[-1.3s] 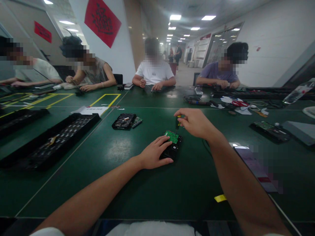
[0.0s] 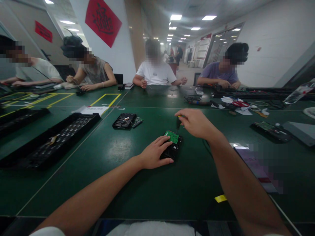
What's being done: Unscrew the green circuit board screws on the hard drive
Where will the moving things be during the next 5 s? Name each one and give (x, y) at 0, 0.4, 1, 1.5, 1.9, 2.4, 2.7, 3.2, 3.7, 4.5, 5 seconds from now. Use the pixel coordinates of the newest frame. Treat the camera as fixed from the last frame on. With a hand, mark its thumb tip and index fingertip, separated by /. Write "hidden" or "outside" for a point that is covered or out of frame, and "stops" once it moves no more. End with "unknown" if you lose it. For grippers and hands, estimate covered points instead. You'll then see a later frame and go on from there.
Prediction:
left hand: (173, 163)/(175, 142) (173, 163)/(174, 142) (173, 163)/(174, 142) (173, 163)/(174, 142) (173, 163)/(174, 142) (173, 162)/(174, 142) (173, 162)/(174, 142) (172, 162)/(174, 142) (170, 151)/(170, 140) (166, 144)/(169, 138) (168, 146)/(170, 138)
right hand: (180, 117)/(175, 117) (181, 117)/(178, 116) (179, 118)/(182, 119) (181, 117)/(179, 117) (181, 116)/(179, 117) (181, 116)/(180, 118) (183, 116)/(178, 116) (178, 118)/(176, 118) stops

